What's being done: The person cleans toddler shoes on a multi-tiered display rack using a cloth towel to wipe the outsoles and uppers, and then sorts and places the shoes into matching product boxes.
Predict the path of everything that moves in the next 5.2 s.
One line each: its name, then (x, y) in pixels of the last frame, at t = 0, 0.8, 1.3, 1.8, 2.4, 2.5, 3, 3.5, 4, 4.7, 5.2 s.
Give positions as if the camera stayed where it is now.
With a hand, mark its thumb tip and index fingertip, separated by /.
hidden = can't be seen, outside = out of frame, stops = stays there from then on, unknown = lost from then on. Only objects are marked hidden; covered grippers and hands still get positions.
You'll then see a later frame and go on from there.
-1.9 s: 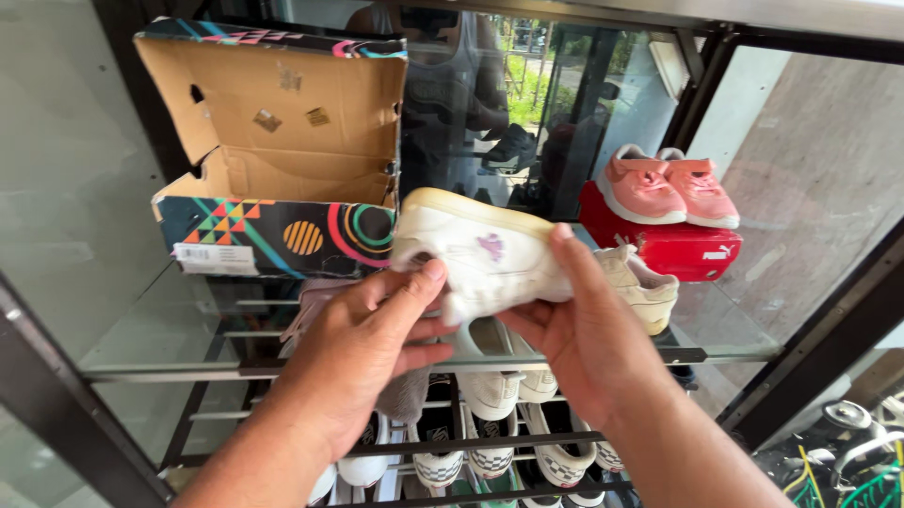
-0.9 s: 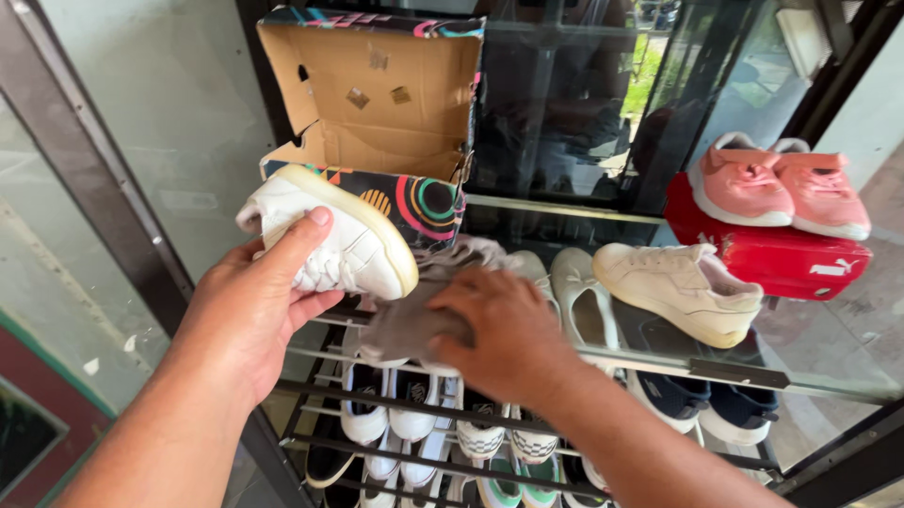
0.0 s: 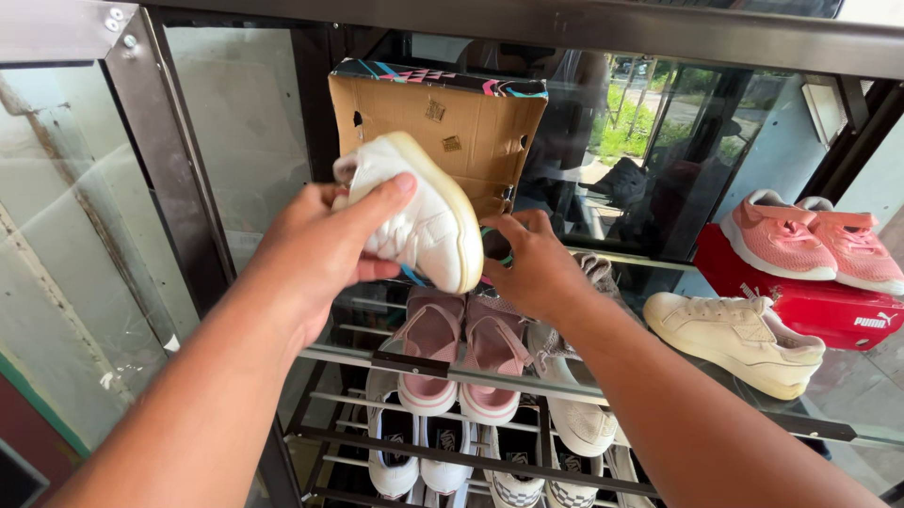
white toddler sneaker with purple logo: (414, 214) (446, 214) (456, 242) (450, 252) (473, 241) (473, 242) (473, 247) (487, 253) stops
white toddler sneaker: (734, 340) (734, 340) (734, 340) (734, 340) (734, 340) (734, 340) (734, 340) (734, 340) (734, 340) (677, 217) (449, 151)
black shoebox with colorful geometric pattern: (438, 176) (401, 214) (418, 236) (428, 244) (430, 222) (431, 221) (436, 215) (453, 223) stops
left hand: (404, 181)/(398, 203) (456, 208)/(428, 201) (462, 232)/(471, 245) (460, 243)/(459, 255) (495, 248)/(476, 251) (496, 246)/(481, 243) (494, 250)/(478, 261) (505, 263)/(461, 278) (482, 221)/(453, 226) (455, 162)/(463, 177) (408, 100)/(446, 126)
right hand: (484, 266)/(485, 210) (496, 283)/(490, 247) (502, 288)/(493, 253) (497, 276)/(542, 218) (523, 181)/(512, 185) (518, 180)/(502, 189) (531, 148)/(533, 160) (548, 122)/(603, 157) (693, 273)/(726, 277) (706, 229)/(762, 180) (492, 152)/(508, 129)

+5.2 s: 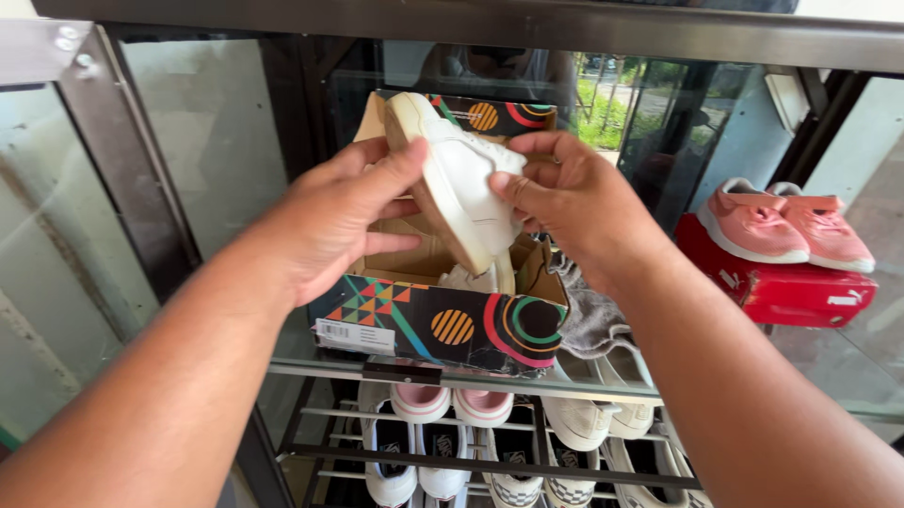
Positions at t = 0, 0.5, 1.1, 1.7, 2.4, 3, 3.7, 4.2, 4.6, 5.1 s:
white toddler sneaker: (455, 183) (430, 214) (427, 247) (428, 259) (424, 269) (434, 262) (433, 268) (431, 271) (423, 267) (445, 265)
left hand: (407, 132)/(444, 149) (412, 170)/(411, 196) (412, 222)/(407, 238) (411, 237)/(410, 244) (422, 252)/(409, 239) (445, 292)/(432, 263) (445, 296)/(410, 275) (443, 283)/(407, 271) (434, 267)/(413, 273) (438, 309)/(418, 283)
right hand: (495, 176)/(508, 148) (493, 337)/(495, 284) (488, 346)/(517, 302) (485, 348)/(516, 299) (493, 278)/(523, 253) (494, 277)/(516, 260) (483, 272)/(502, 256) (478, 284)/(479, 258) (480, 286)/(488, 254) (481, 288)/(495, 257)

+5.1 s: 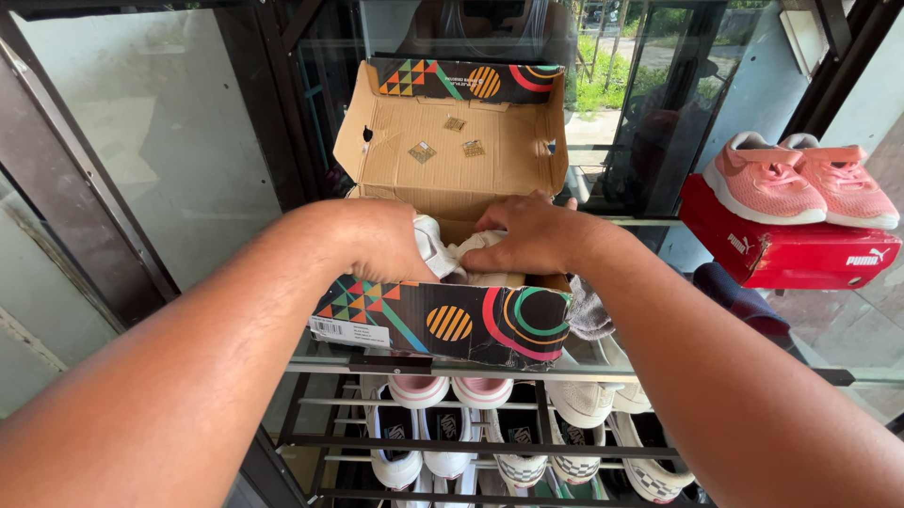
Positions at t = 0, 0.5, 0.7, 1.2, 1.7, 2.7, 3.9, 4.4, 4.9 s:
white toddler sneaker: (429, 250) (428, 256) (432, 261) (436, 255) (432, 260) (385, 257) (418, 255) stops
black shoebox with colorful geometric pattern: (445, 222) (448, 229) (444, 228) (448, 220) (441, 228) (437, 230) (442, 232) (433, 237) (433, 237)
left hand: (426, 298)/(403, 270) (447, 271)/(413, 277) (458, 272)/(415, 279) (456, 270)/(411, 275) (456, 273)/(415, 268) (361, 250)/(326, 235) (409, 275)/(388, 250) (396, 217)/(376, 207) (491, 248)/(479, 244)
right hand: (473, 271)/(487, 235) (547, 216)/(555, 236) (534, 214)/(523, 202) (552, 215)/(549, 203) (538, 206)/(537, 209) (365, 293)/(381, 244) (525, 276)/(547, 284) (600, 235)/(594, 221) (751, 228)/(782, 187)

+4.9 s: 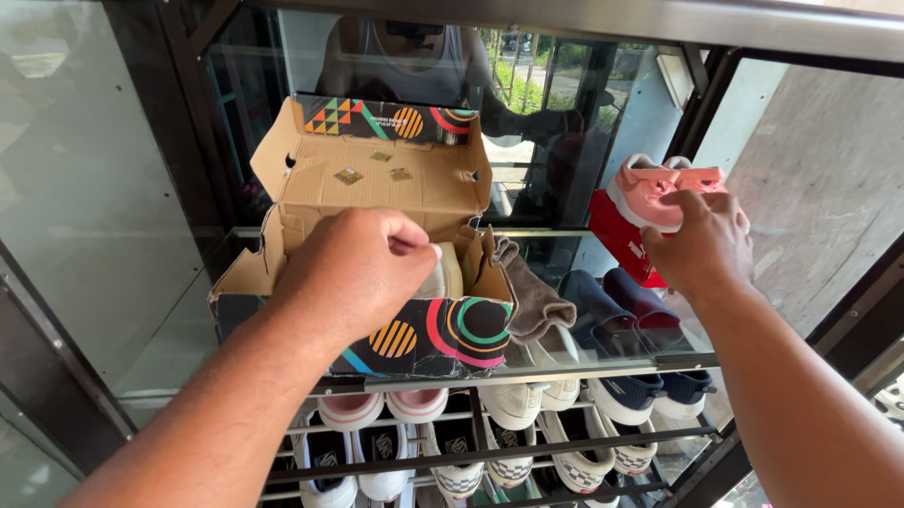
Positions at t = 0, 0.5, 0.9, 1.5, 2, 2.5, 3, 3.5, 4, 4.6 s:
white toddler sneaker with purple logo: (442, 272) (442, 272) (442, 272) (442, 272) (442, 272) (442, 272) (442, 272) (442, 272) (442, 272) (406, 274)
white toddler sneaker: (359, 266) (359, 266) (359, 266) (359, 266) (331, 275) (341, 277) (341, 277) (357, 285) (363, 274) (354, 263)
pink toddler sneaker: (650, 193) (658, 192) (606, 163) (307, 207) (266, 232) (314, 201) (477, 187) (577, 276) stops
left hand: (428, 257)/(417, 254) (430, 257)/(419, 256) (401, 222)/(386, 197) (316, 247)/(281, 184) (288, 234)/(247, 233) (332, 230)/(307, 163) (403, 187)/(363, 114) (369, 257)/(329, 270) (371, 271)/(329, 267) (381, 304)/(338, 280)
right hand: (649, 234)/(671, 199) (674, 229)/(678, 216) (674, 189)/(681, 182) (406, 149)/(387, 145) (342, 288)/(336, 270) (421, 145)/(407, 173) (564, 166)/(538, 161) (582, 302)/(631, 286) (451, 259)/(470, 230) (405, 315)/(442, 263)

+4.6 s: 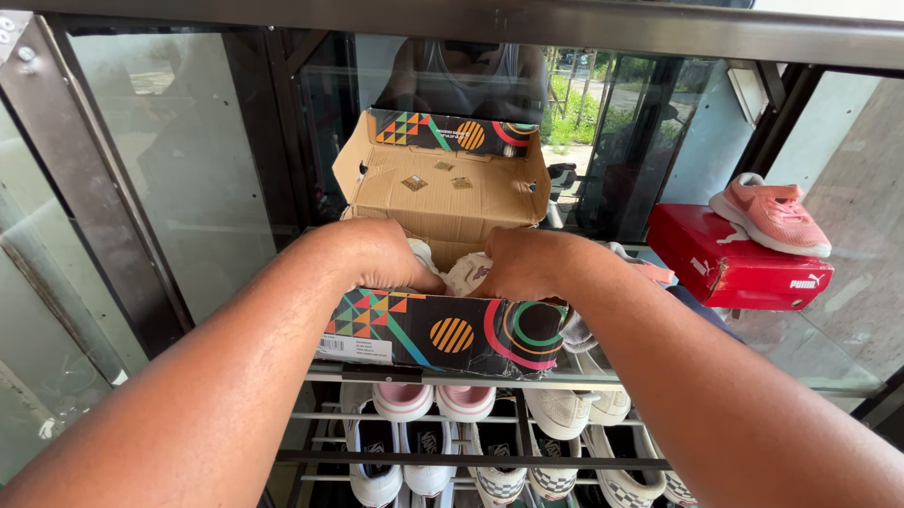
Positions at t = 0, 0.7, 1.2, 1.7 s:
white toddler sneaker: (421, 262) (418, 276) (416, 277) (406, 275)
left hand: (445, 303)/(403, 279) (418, 310)/(391, 281) (397, 302)/(367, 275) (366, 276)/(352, 277)
right hand: (466, 315)/(501, 268) (467, 312)/(506, 290) (466, 312)/(512, 294) (461, 307)/(514, 274)

